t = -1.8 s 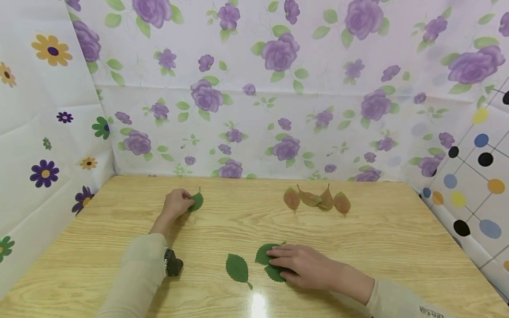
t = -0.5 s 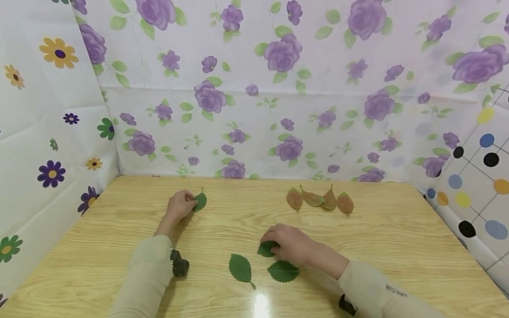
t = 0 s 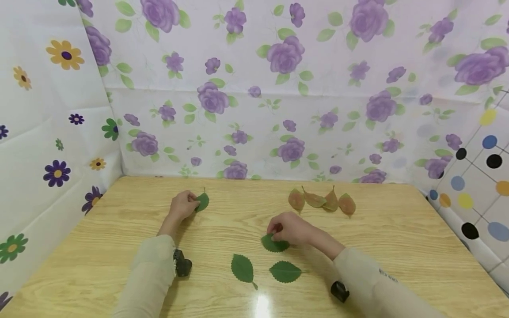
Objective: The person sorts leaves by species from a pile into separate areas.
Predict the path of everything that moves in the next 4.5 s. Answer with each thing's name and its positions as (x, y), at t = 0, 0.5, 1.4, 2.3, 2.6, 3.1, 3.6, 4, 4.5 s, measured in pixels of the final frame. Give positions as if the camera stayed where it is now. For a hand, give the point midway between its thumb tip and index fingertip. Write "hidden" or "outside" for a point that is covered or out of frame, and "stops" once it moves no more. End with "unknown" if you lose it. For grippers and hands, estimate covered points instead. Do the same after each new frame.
green serrated leaf: (274, 242) (255, 216) (217, 203) stops
right hand: (267, 234) (252, 208) (220, 195) (223, 194) (224, 194) (224, 192) (215, 173) (221, 185) (244, 233)

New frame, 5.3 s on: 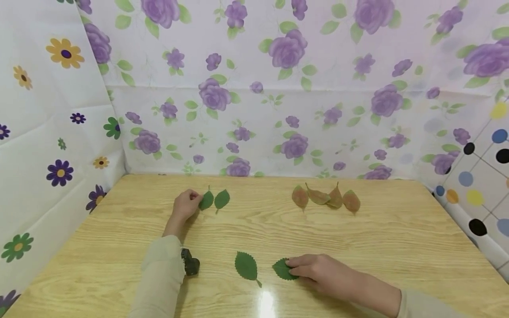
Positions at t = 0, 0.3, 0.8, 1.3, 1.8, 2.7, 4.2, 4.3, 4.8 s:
green serrated leaf: (246, 266) (246, 266) (246, 266) (246, 266) (247, 266) (246, 265) (237, 197) (237, 197) (237, 202)
left hand: (200, 196) (197, 193) (194, 192) (244, 242) (246, 260) (245, 261) (233, 192) (233, 194) (230, 199)

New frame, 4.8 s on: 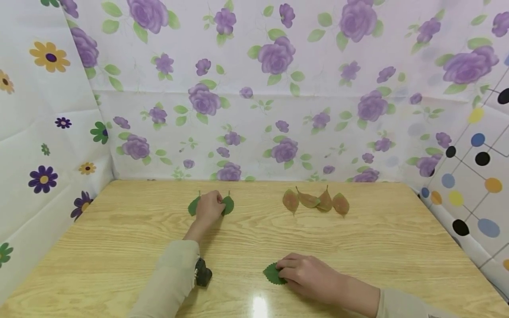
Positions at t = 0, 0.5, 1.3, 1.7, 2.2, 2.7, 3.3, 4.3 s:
green serrated leaf: (275, 273) (274, 273) (277, 273) (279, 272) (262, 236) (249, 216) (244, 203) (242, 204)
right hand: (278, 276) (278, 275) (272, 269) (272, 269) (261, 227) (249, 206) (247, 197) (246, 197)

